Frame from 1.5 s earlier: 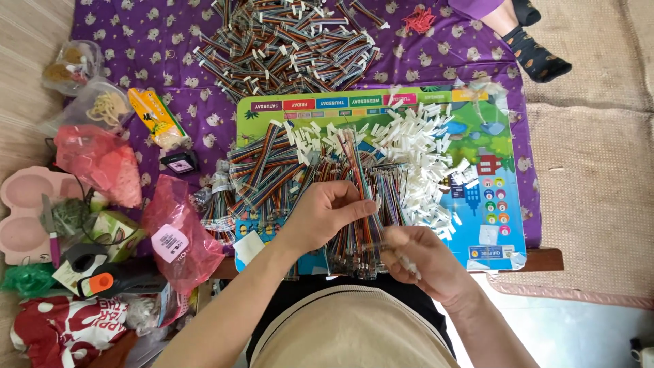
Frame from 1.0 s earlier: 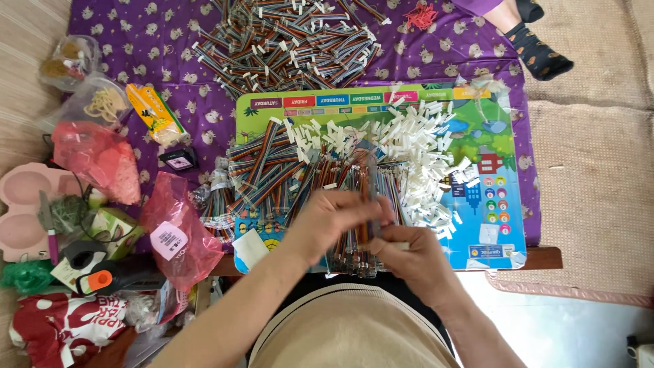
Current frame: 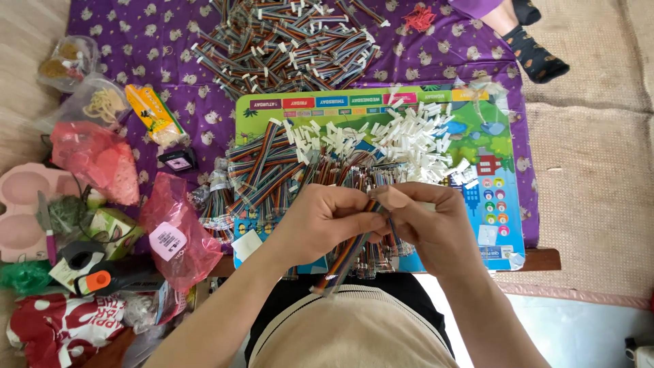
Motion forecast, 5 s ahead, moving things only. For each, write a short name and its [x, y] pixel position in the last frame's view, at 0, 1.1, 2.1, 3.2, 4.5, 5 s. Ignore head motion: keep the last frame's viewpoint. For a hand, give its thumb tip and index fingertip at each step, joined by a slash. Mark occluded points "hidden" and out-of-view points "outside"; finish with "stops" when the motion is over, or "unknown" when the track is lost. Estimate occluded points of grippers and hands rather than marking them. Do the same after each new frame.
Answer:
multicolored ribbon cable: [349, 247] [340, 239] [331, 249] [320, 250] [312, 254] [311, 257]
small white plastic connector: hidden hidden [381, 232] [365, 220] [379, 238] [377, 240]
handful of white plastic connectors: hidden [403, 232] [401, 255] hidden [419, 260] [417, 264]
left hand: [381, 221]/[380, 227] [373, 208]/[378, 213] [371, 240]/[378, 247] [365, 226]/[367, 238] [362, 252]/[363, 258] [362, 255]/[361, 259]
right hand: [387, 195]/[375, 192] [396, 185]/[369, 189] [381, 207]/[363, 221] [371, 223]/[357, 212] [392, 239]/[378, 227] [390, 241]/[378, 229]

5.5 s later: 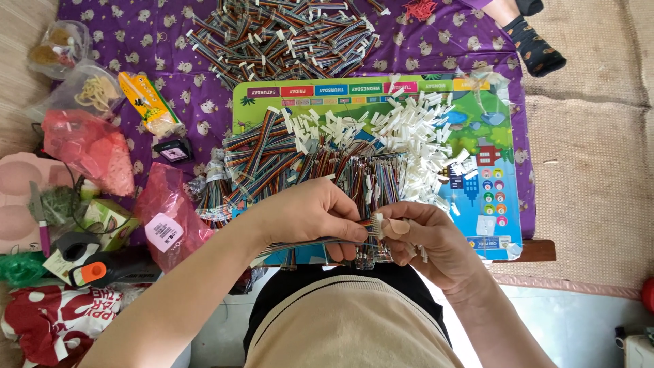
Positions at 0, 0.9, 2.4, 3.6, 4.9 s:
multicolored ribbon cable: [315, 240] [317, 240] [324, 220] [322, 213] [325, 208]
small white plastic connector: [377, 226] [375, 229] [375, 206] [385, 204] [383, 204]
handful of white plastic connectors: [420, 251] [407, 226] [410, 242] [418, 237] [417, 237]
left hand: [365, 239]/[364, 244] [355, 234]/[358, 250] [366, 210]/[369, 194] [362, 215]/[357, 221] [358, 215]/[350, 222]
right hand: [391, 228]/[379, 219] [381, 233]/[376, 227] [380, 212]/[374, 206] [389, 204]/[379, 198] [388, 206]/[382, 202]

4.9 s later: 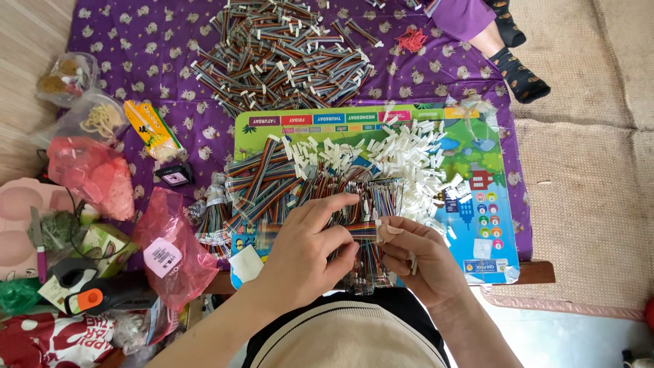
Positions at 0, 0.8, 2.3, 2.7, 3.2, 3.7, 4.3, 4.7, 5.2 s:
multicolored ribbon cable: [322, 235] [270, 198] hidden hidden hidden hidden hidden hidden hidden
multicolored ribbon cable: hidden hidden [389, 190] [365, 210] [352, 225] [340, 273] [338, 276] [334, 272] [323, 257]
handful of white plastic connectors: [412, 263] hidden hidden hidden hidden hidden hidden hidden [394, 255]
left hand: [354, 242]/[346, 249] [315, 196]/[312, 199] [392, 249]/[387, 272] [374, 211]/[387, 200] [354, 169]/[366, 180] [380, 245]/[378, 254] [379, 241]/[378, 248] [378, 242]/[380, 246] [358, 229]/[364, 235]
right hand: [383, 232]/[377, 227] [372, 236]/[371, 243] [386, 248]/[385, 270] [374, 257]/[384, 280] [362, 279]/[367, 305] [395, 214]/[380, 232] [379, 222]/[371, 220] [382, 226]/[374, 226] [390, 241]/[372, 220]

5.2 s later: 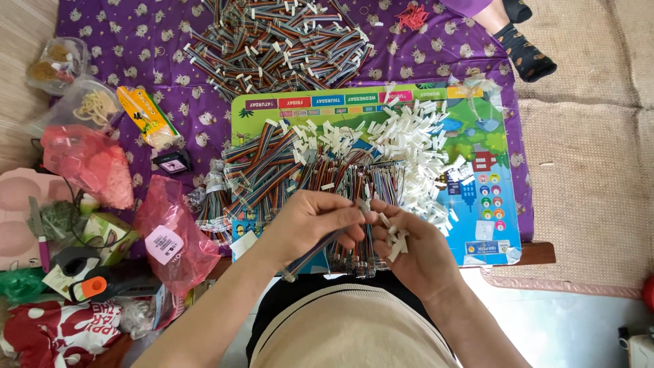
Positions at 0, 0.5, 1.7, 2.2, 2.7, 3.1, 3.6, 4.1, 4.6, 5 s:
multicolored ribbon cable: [324, 243] [320, 263] [313, 258] [314, 260] [313, 268] [325, 256] [321, 243] [319, 240] [313, 228] [316, 221]
small white plastic connector: [365, 208] [368, 233] [381, 247] [377, 246] [375, 250] [380, 236] [376, 225] [367, 223] [371, 221] [376, 222]
handful of white plastic connectors: [395, 240] [396, 256] [420, 265] [410, 245] [410, 249] [411, 242] [406, 233] [397, 232] [400, 253] [402, 256]
left hand: [359, 215]/[366, 220] [368, 244]/[373, 252] [370, 257]/[359, 266] [367, 259]/[353, 266] [366, 261]/[363, 265] [362, 248]/[348, 266] [369, 238]/[351, 253] [356, 231]/[340, 249] [353, 233]/[360, 214] [359, 229]/[357, 221]
right hand: [391, 226]/[373, 205] [376, 230]/[371, 227] [393, 251]/[380, 237] [387, 249]/[379, 242] [380, 257]/[377, 249] [381, 243]/[379, 237] [378, 232]/[373, 227] [368, 230]/[366, 226] [376, 225]/[368, 221] [379, 221]/[371, 218]

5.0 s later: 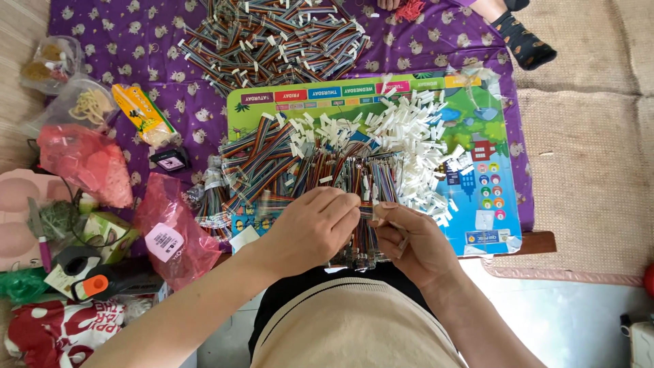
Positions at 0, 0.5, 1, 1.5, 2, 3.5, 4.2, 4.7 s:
multicolored ribbon cable: [312, 206] [260, 160] [271, 139] stops
multicolored ribbon cable: hidden hidden hidden [399, 211] [401, 178] [358, 241] [348, 254] [332, 231]
small white plastic connector: [375, 211] [333, 189] [292, 167] stops
handful of white plastic connectors: [402, 244] [411, 249] [420, 254] [431, 260] hidden hidden hidden [397, 212]
left hand: [358, 217]/[356, 210] [313, 155]/[315, 153] [338, 261]/[316, 265] [386, 223]/[407, 221] [401, 238]/[413, 226] [395, 199]/[394, 216] [388, 220]/[391, 221] [370, 201]/[376, 205]
right hand: [378, 210]/[370, 208] [385, 203]/[380, 226] [375, 247]/[384, 253] [425, 245]/[406, 229] [391, 236]/[396, 257] [412, 195]/[389, 196] [385, 193]/[380, 207] [408, 194]/[383, 184]

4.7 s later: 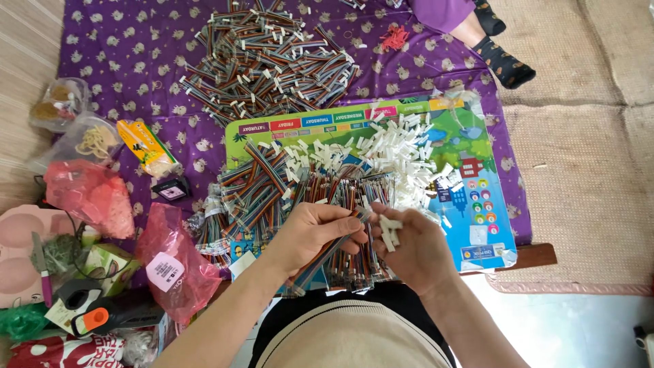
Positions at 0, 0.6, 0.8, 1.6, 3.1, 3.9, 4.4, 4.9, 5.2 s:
multicolored ribbon cable: [325, 255] [322, 273] [320, 278] [320, 280] [310, 263] [305, 262] [305, 262] [311, 259] [313, 254]
small white plastic connector: [367, 205] [359, 240] [362, 246] [365, 251] [371, 255] [367, 251] [363, 249] [363, 240] [363, 237]
handful of white plastic connectors: [389, 232] [392, 261] [390, 264] hidden [408, 270] [407, 270] [396, 248] [392, 244] [391, 242]
left hand: [359, 224]/[366, 227] [361, 256]/[369, 261] [363, 261]/[369, 268] [365, 268]/[369, 276] [356, 263]/[356, 267] [352, 260]/[356, 268] [358, 257]/[354, 269] [355, 247]/[340, 263] [352, 245]/[333, 256]
right hand: [398, 215]/[374, 206] [368, 238]/[364, 234] [368, 249]/[360, 238] [368, 251]/[360, 246] [382, 255]/[372, 246] [376, 256]/[369, 248] [365, 252]/[366, 251] [364, 244]/[363, 243] [365, 240]/[362, 238]

